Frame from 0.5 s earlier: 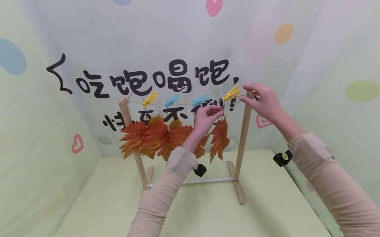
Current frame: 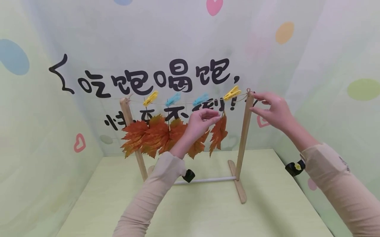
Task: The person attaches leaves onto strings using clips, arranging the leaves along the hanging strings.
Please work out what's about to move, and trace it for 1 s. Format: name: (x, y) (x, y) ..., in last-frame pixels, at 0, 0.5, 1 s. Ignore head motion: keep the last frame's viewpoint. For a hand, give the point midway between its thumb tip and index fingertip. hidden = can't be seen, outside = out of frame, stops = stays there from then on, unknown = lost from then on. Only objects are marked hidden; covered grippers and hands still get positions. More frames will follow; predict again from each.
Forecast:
left hand: (213, 116) (194, 130) (167, 150)
right hand: (245, 103) (250, 120) (250, 137)

